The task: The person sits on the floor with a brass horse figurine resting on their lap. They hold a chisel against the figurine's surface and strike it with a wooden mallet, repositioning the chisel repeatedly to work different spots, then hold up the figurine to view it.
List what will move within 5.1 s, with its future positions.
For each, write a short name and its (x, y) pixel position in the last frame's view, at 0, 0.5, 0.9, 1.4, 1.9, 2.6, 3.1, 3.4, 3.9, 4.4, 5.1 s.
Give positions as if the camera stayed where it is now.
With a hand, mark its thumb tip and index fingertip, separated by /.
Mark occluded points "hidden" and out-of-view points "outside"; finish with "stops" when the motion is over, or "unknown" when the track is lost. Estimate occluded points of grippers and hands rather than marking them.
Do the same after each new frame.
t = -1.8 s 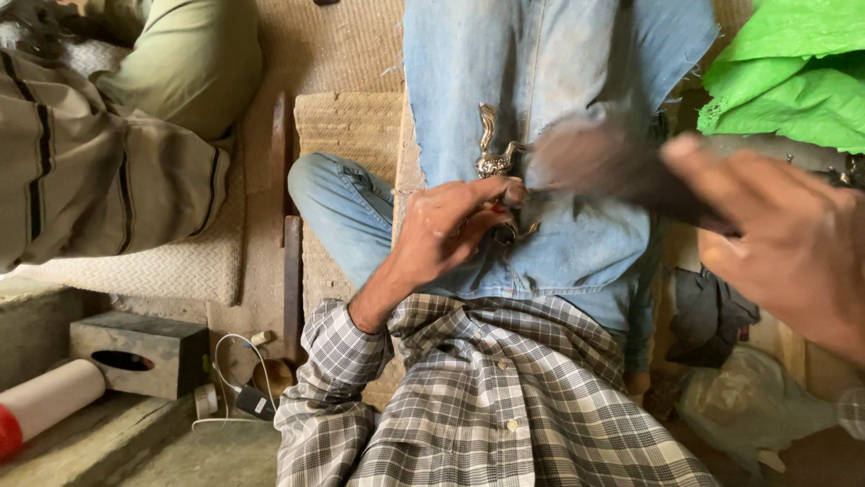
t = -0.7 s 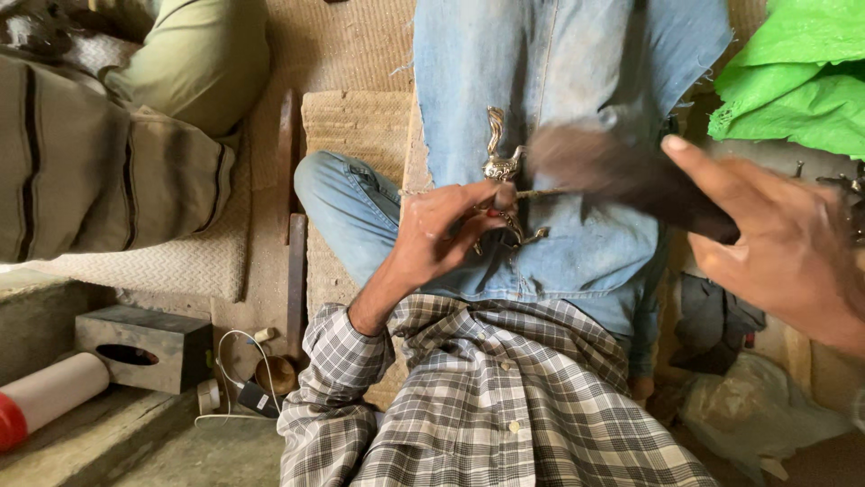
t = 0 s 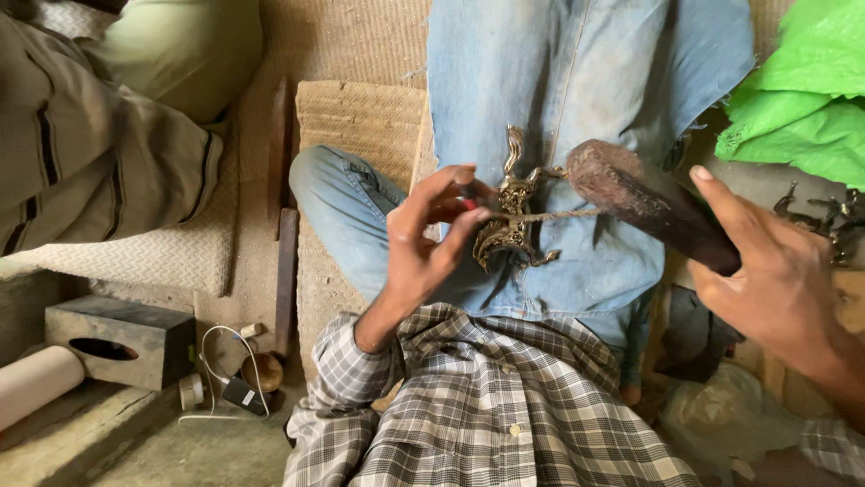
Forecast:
dark wooden mallet: (651, 203) (572, 175) (582, 155) (604, 162) (597, 134) (585, 173) (599, 162) (610, 155) (616, 184) (633, 162) (625, 187)
chisel with red band: (469, 202) (464, 203) (476, 204) (480, 208) (486, 208) (497, 216) (499, 210) (501, 210) (505, 218) (504, 215) (504, 222)
left hand: (479, 209)/(467, 167) (453, 215)/(466, 183) (484, 210)/(475, 175) (502, 220)/(471, 196) (502, 216)/(472, 187) (511, 219)/(483, 195) (508, 221)/(485, 181) (509, 222)/(495, 182) (508, 223)/(500, 191) (507, 226)/(499, 183) (503, 231)/(501, 188)
right hand: (701, 249)/(704, 171) (579, 249)/(601, 190) (583, 220)/(613, 168) (631, 222)/(641, 129) (687, 209)/(652, 97) (726, 184)/(608, 138) (731, 198)/(624, 131) (729, 210)/(628, 143) (740, 215)/(653, 153) (737, 221)/(667, 137) (739, 228)/(664, 149)

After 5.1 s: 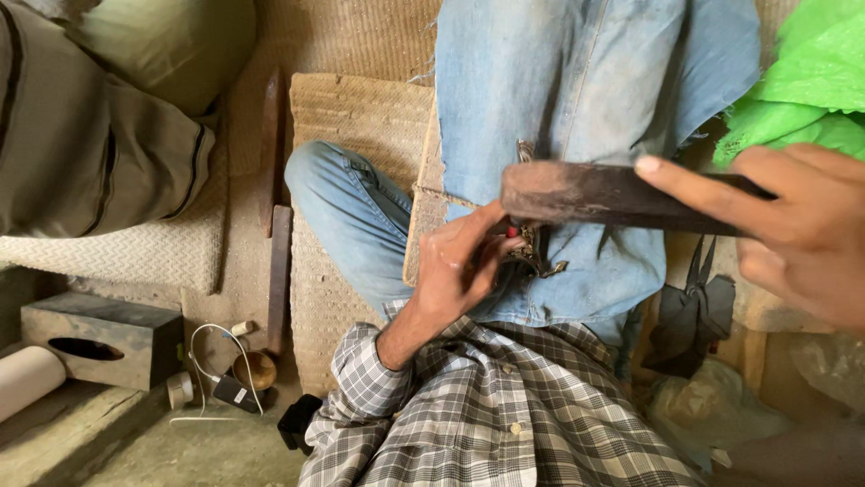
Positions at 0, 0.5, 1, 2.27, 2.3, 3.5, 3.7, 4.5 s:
dark wooden mallet: (632, 196) (651, 173) (638, 204) (679, 254) (689, 254) (615, 218) (682, 233) (800, 396)
chisel with red band: (512, 230) (511, 233) (508, 233) (520, 214) (510, 203) (379, 178) (459, 201) (583, 255)
left hand: (510, 238)/(511, 196) (510, 241)/(514, 205) (506, 241)/(508, 199) (520, 231)/(547, 196) (513, 219)/(536, 179) (377, 190)/(385, 163) (467, 212)/(474, 189) (563, 275)/(627, 249)
right hand: (743, 240)/(675, 161) (731, 254)/(689, 166) (730, 257)/(672, 175) (708, 288)/(737, 244) (705, 284)/(746, 240) (609, 278)/(638, 231) (621, 292)/(656, 263) (740, 368)/(779, 375)

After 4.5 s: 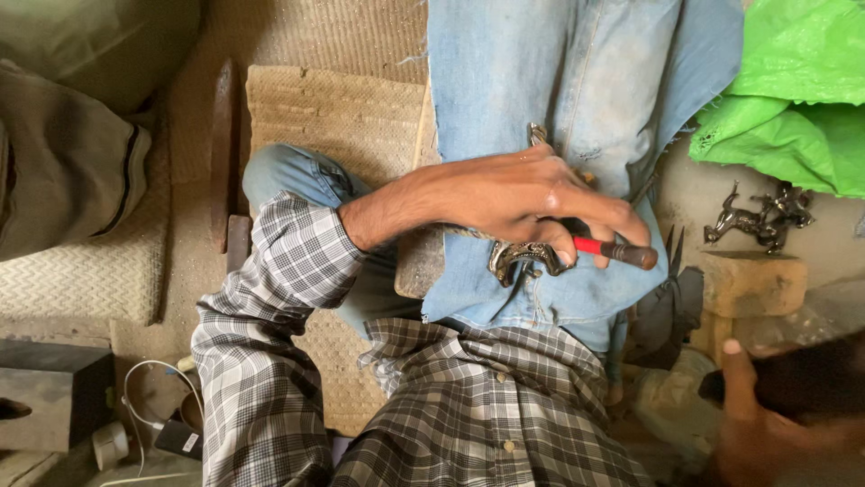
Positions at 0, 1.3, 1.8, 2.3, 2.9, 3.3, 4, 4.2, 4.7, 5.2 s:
dark wooden mallet: (797, 379) (733, 290) (799, 309) (770, 294) (796, 293) (761, 275) outside (747, 266) (783, 278) (605, 334)
chisel with red band: (597, 248) (596, 248) (600, 243) (594, 243) (584, 235) (577, 227) (559, 221) (547, 229) (393, 177) (411, 226)
left hand: (576, 271)/(648, 237) (572, 258)/(644, 236) (568, 243)/(651, 228) (564, 232)/(640, 227) (569, 247)/(621, 221) (566, 244)/(616, 212) (550, 239)/(581, 213) (543, 239)/(567, 221) (421, 195)/(397, 163) (397, 237)/(416, 202)
right hand: (736, 356)/(774, 359) (765, 331)/(785, 338) (766, 338)/(789, 315) (793, 323)/(819, 334) (802, 326)/(845, 273) (801, 315)/(821, 282) (826, 294)/(831, 287) (781, 302)/(793, 237) (727, 274)/(774, 266) (616, 325)/(617, 297)

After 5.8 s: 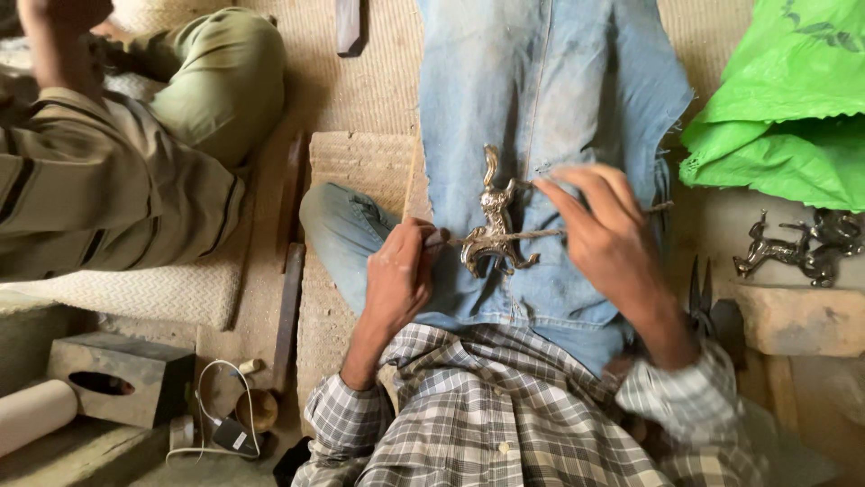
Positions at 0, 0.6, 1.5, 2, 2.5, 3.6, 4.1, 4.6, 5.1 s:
dark wooden mallet: (622, 369) (622, 369) (622, 369) (622, 369) (622, 369) (622, 369) (634, 362) (743, 291) (761, 285)
chisel with red band: (432, 239) (475, 272) (457, 245) (448, 235) (451, 224) (445, 225) (504, 177) (579, 181) (599, 194)
brass horse figurine: (496, 221) (485, 226) (544, 237) stops
thin twisted rope: (535, 234) (522, 293) (512, 254) (510, 239) (516, 223) (521, 213) (618, 165) stops
left hand: (432, 249)/(432, 237) (499, 320)/(516, 295) (471, 255)/(464, 232) (475, 240)/(464, 217) (482, 224)/(469, 204) (479, 228)/(466, 210) (507, 189)/(519, 163) (580, 205)/(603, 158) (581, 217)/(628, 166)
right hand: (573, 209)/(547, 184) (506, 202)/(501, 189) (548, 265)/(553, 243) (542, 258)/(549, 243) (547, 246)/(559, 226) (586, 241)/(591, 233) (679, 377)/(652, 331) (694, 329)/(707, 320) (689, 318)/(727, 297)

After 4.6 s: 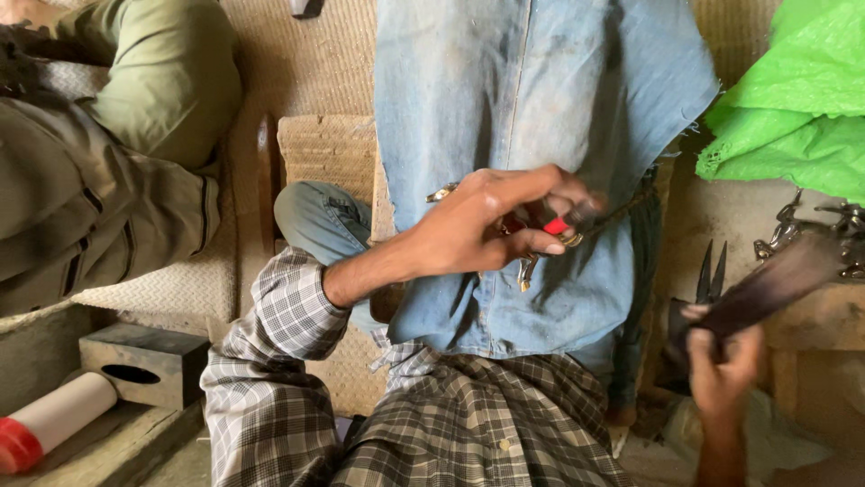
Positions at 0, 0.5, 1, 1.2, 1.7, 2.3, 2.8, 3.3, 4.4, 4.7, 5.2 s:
dark wooden mallet: (760, 295) (778, 307) (807, 297) (782, 244) (699, 265) (797, 254) (757, 255) (771, 255) (693, 258) (773, 231) (726, 224)
chisel with red band: (561, 223) (585, 235) (582, 242) (580, 242) (578, 245) (570, 244) (560, 242) (555, 239) (522, 252) (533, 245) (536, 239)
left hand: (561, 250)/(590, 198) (565, 256)/(621, 207) (536, 247)/(615, 214) (550, 250)/(612, 215) (534, 249)/(611, 219) (553, 261)/(606, 219) (546, 258)/(593, 218) (543, 260)/(581, 217) (525, 266)/(542, 237) (527, 266)/(555, 229) (523, 247)/(548, 213)
right hand: (698, 331)/(715, 321) (690, 333)/(737, 313) (717, 310)/(747, 308) (708, 307)/(757, 273) (723, 337)/(759, 292) (742, 311)/(782, 281) (754, 315)/(780, 286) (791, 330)/(797, 306) (766, 303)/(785, 268) (752, 303)/(775, 265) (739, 293)/(754, 241)

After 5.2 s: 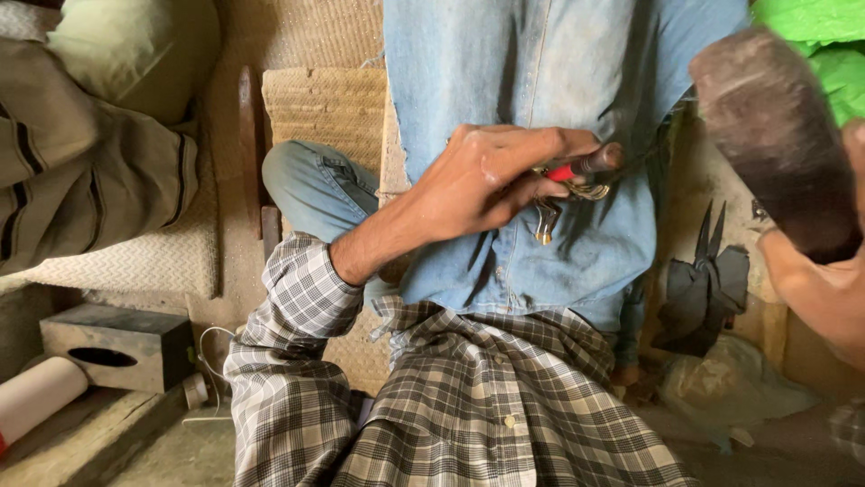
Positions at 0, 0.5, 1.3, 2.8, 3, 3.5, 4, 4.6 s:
dark wooden mallet: (781, 142) (708, 163) (764, 140) (744, 145) (746, 141) (708, 151) (758, 128) (690, 157)
chisel with red band: (569, 170) (562, 167) (562, 167) (547, 162) (544, 167) (540, 166) stops
left hand: (551, 183)/(587, 136) (554, 180)/(586, 137) (550, 186)/(585, 140) (538, 188)/(570, 130) (540, 190)/(574, 135) (529, 189)/(560, 134) stops
right hand: (770, 231)/(787, 177) (762, 225)/(796, 137) (777, 233)/(768, 182) (784, 208)/(793, 160) (797, 217)/(833, 125) (785, 224)/(782, 138) (741, 217)/(809, 104) (744, 222)/(764, 181)

